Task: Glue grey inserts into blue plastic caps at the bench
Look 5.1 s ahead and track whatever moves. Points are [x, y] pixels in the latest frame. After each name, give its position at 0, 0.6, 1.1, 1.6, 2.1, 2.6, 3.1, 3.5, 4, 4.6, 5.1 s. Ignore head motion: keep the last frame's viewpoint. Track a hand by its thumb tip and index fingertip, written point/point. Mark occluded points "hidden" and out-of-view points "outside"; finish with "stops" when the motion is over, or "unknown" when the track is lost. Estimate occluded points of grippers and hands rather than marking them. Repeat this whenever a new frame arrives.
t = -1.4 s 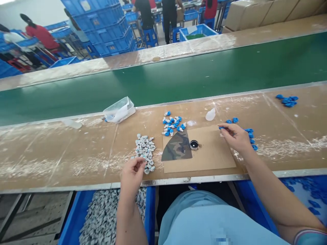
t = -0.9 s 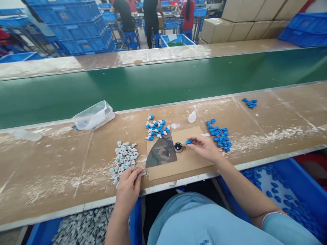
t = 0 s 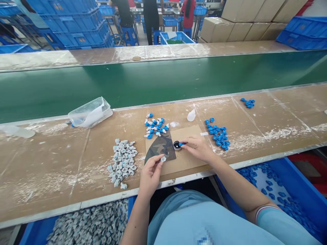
blue plastic cap: [181, 144] [176, 156] [177, 160] [161, 141] hidden hidden hidden hidden hidden hidden hidden
grey insert: [163, 159] [172, 158] [174, 162] [158, 144] hidden hidden hidden hidden hidden hidden hidden
blue plastic cap: hidden hidden hidden hidden hidden [207, 134] [189, 142] [180, 144] [181, 144] [180, 153] [177, 163]
grey insert: hidden hidden hidden hidden hidden [122, 188] [126, 185] [153, 174] [165, 167] [172, 159] [174, 165]
left hand: [162, 162]/[164, 156] [174, 158]/[173, 154] [176, 162]/[173, 157] [162, 143]/[156, 141] [162, 161]/[161, 155] [125, 186]/[122, 184] [130, 186]/[126, 183] [155, 175]/[150, 170] [167, 161]/[163, 161] [173, 162]/[172, 156] [176, 165]/[178, 162]
right hand: [182, 144]/[178, 143] [179, 156]/[174, 155] [179, 162]/[174, 160] [203, 137]/[199, 135] [209, 134]/[207, 133] [203, 133]/[205, 135] [190, 144]/[186, 141] [182, 144]/[178, 143] [182, 145]/[179, 144] [182, 154]/[177, 152] [179, 164]/[175, 163]

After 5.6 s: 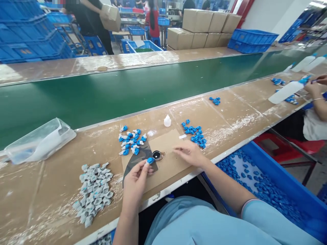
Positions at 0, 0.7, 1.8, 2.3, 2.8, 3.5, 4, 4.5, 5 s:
blue plastic cap: [150, 161] [147, 148] stops
grey insert: [147, 164] [149, 145] stops
blue plastic cap: hidden [189, 138] [159, 154] [160, 157] [156, 171] [137, 154] hidden hidden hidden
grey insert: hidden [109, 197] [131, 186] [152, 170] [153, 175] [135, 159] hidden hidden hidden
blue plastic cap: hidden hidden hidden hidden hidden hidden [186, 133] [175, 145] [162, 152]
grey insert: hidden hidden hidden hidden hidden hidden hidden [113, 189] [144, 176]
left hand: [150, 163]/[149, 161] [111, 200]/[113, 194] [130, 192]/[131, 184] [152, 173]/[150, 166] [154, 175]/[152, 168] [138, 160]/[131, 156] [104, 192]/[101, 187] [112, 190]/[116, 188] [144, 177]/[141, 173]
right hand: [175, 151]/[172, 150] [188, 140]/[185, 136] [160, 154]/[155, 155] [161, 158]/[157, 157] [157, 173]/[154, 171] [188, 132]/[185, 132] [184, 135]/[183, 135] [175, 143]/[172, 144] [162, 154]/[158, 151]

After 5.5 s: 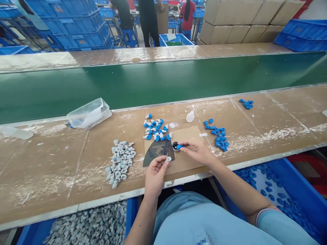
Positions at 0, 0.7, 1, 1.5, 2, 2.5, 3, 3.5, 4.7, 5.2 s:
blue plastic cap: [179, 147] [175, 160] [175, 156] [158, 144] stops
grey insert: [169, 159] [172, 163] [173, 159] [156, 145] stops
blue plastic cap: hidden hidden hidden hidden [205, 128] [185, 144] [179, 146] [179, 147] [178, 154] [178, 153]
grey insert: hidden hidden hidden hidden hidden [136, 161] [164, 159] [168, 158] [173, 158] [173, 159]
left hand: [170, 162]/[166, 158] [175, 163]/[170, 158] [175, 158]/[169, 155] [159, 153]/[154, 148] [128, 166]/[131, 161] [138, 163]/[137, 157] [165, 160]/[161, 160] [170, 159]/[167, 155] [173, 160]/[172, 158] [174, 161]/[172, 159]
right hand: [180, 148]/[177, 146] [177, 162]/[173, 159] [181, 157]/[175, 153] [206, 128]/[204, 127] [201, 129]/[201, 128] [187, 145]/[180, 141] [181, 146]/[173, 145] [181, 148]/[175, 146] [179, 156]/[175, 152] [179, 155]/[174, 152]

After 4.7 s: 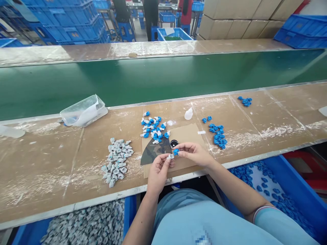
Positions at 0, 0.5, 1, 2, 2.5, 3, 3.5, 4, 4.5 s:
blue plastic cap: [176, 152] [177, 151] [174, 157] [176, 158] [158, 138] hidden hidden hidden hidden
grey insert: [171, 156] [172, 157] [171, 160] [173, 161] [156, 140] hidden hidden hidden hidden
blue plastic cap: hidden hidden hidden hidden hidden [210, 131] [199, 134] [178, 142] [177, 143]
grey insert: hidden hidden hidden hidden hidden hidden hidden [128, 167] [137, 165]
left hand: [171, 158]/[170, 156] [172, 159]/[171, 157] [173, 161]/[172, 158] [176, 160]/[175, 159] [160, 141]/[155, 140] [143, 135]/[140, 129] [124, 173]/[124, 169] [129, 167]/[127, 164] [140, 165]/[136, 162]
right hand: [177, 155]/[173, 150] [177, 153]/[172, 150] [176, 158]/[171, 156] [177, 161]/[173, 158] [207, 132]/[204, 131] [210, 132]/[208, 130] [196, 136]/[197, 132] [179, 144]/[174, 141] [178, 143]/[174, 142]

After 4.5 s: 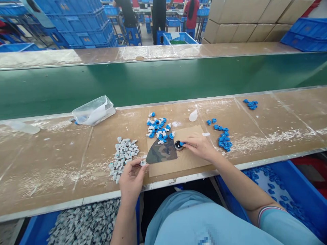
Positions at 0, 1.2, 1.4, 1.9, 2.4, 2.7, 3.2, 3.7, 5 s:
blue plastic cap: [181, 144] [180, 149] [179, 153] [181, 155] [158, 144] hidden hidden hidden hidden
grey insert: [143, 163] [176, 153] [176, 155] [177, 157] [156, 147] hidden hidden hidden hidden
blue plastic cap: hidden hidden hidden hidden hidden [207, 123] [198, 135] [190, 139] [178, 154]
grey insert: hidden hidden hidden hidden hidden hidden hidden [135, 167] [175, 156]
left hand: [146, 164]/[142, 161] [176, 156]/[171, 149] [178, 156]/[173, 149] [179, 158]/[174, 153] [158, 146]/[152, 143] [151, 138]/[148, 132] [132, 166]/[132, 164] [134, 169]/[135, 167] [177, 157]/[174, 149]
right hand: [183, 144]/[179, 143] [182, 150]/[178, 148] [180, 154]/[176, 151] [182, 158]/[178, 156] [208, 121]/[206, 120] [207, 125]/[204, 123] [198, 137]/[195, 134] [190, 141]/[186, 139] [179, 155]/[175, 154]

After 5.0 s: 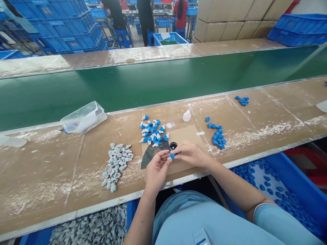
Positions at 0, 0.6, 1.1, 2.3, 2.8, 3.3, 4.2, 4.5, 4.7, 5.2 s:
blue plastic cap: [172, 156] [165, 147] hidden hidden hidden hidden hidden hidden hidden hidden
grey insert: [170, 159] [162, 150] hidden hidden hidden hidden hidden hidden hidden hidden
blue plastic cap: [207, 119] [207, 119] [206, 120] [177, 144] [176, 145] [177, 143] [172, 154] stops
grey insert: hidden hidden hidden [140, 160] [159, 158] [162, 160] [168, 157] stops
left hand: [172, 160]/[168, 152] [165, 149]/[160, 146] [139, 144]/[137, 140] [140, 161]/[140, 156] [159, 158]/[158, 154] [164, 160]/[161, 157] [172, 159]/[167, 154] stops
right hand: [173, 157]/[169, 156] [189, 134]/[186, 133] [204, 120]/[205, 121] [178, 144]/[175, 144] [177, 146]/[174, 145] [177, 144]/[175, 142] [173, 155]/[170, 153] [174, 158]/[171, 156] stops

